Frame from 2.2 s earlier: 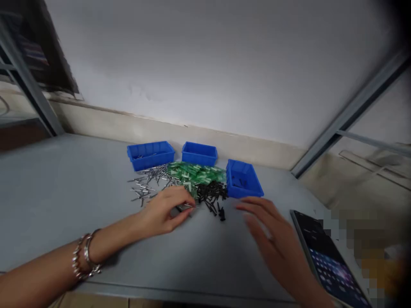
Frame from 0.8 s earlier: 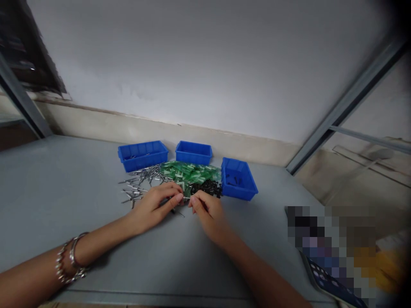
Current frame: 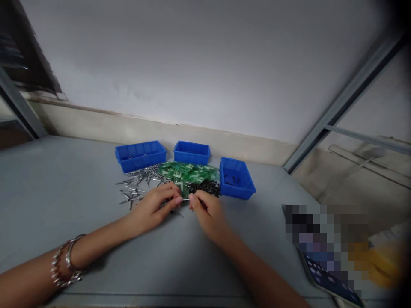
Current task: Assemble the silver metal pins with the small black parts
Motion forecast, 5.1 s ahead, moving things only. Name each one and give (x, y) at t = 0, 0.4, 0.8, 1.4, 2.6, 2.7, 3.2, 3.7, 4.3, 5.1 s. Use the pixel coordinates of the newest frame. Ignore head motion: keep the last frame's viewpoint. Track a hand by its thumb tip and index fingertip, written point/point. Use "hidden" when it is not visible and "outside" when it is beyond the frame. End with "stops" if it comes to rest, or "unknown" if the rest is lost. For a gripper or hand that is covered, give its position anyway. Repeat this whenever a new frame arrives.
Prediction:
left hand: (181, 198)/(179, 209) (180, 196)/(178, 206) (180, 197)/(176, 210) (178, 197)/(177, 204) (180, 196)/(182, 199) (180, 196)/(182, 202) stops
right hand: (191, 196)/(192, 210) (189, 200)/(192, 212) (191, 196)/(191, 208) (314, 238)/(313, 226) (192, 195)/(192, 212) (192, 196)/(191, 211) (193, 195)/(193, 211) (190, 198)/(190, 214) (190, 199)/(189, 214) (191, 197)/(191, 212)

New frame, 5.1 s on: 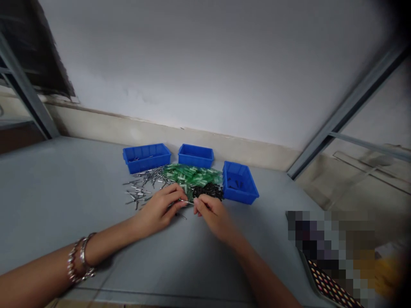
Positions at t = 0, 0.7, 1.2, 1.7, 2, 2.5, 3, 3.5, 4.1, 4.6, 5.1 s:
left hand: (186, 202)/(187, 206) (187, 196)/(188, 201) (187, 195)/(184, 202) (187, 195)/(184, 199) (184, 195)/(181, 208) (185, 196)/(181, 213) (185, 197)/(185, 206) (185, 197)/(185, 209) (185, 197)/(186, 205) stops
right hand: (196, 199)/(196, 214) (197, 196)/(201, 208) (197, 199)/(196, 204) (197, 194)/(197, 207) (196, 197)/(197, 209) (196, 199)/(197, 210) (197, 197)/(199, 211) (197, 197)/(197, 211) (196, 198)/(197, 210) stops

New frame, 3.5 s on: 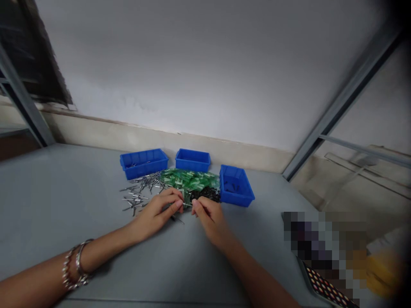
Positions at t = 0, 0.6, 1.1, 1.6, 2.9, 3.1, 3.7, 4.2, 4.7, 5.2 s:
left hand: (183, 202)/(182, 214) (182, 202)/(183, 210) (182, 201)/(182, 210) (182, 204)/(183, 210) (169, 199)/(173, 193) (173, 218)/(181, 213) (177, 214)/(183, 212) (179, 213)/(182, 212) (182, 205)/(182, 211) (184, 205)/(183, 216)
right hand: (194, 202)/(194, 216) (193, 203)/(195, 214) (193, 204)/(194, 214) (195, 204)/(193, 212) (202, 205)/(198, 208) (200, 208)/(196, 208) (195, 212)/(191, 208) (196, 209)/(192, 211) (194, 205)/(192, 208) (192, 205)/(193, 216)

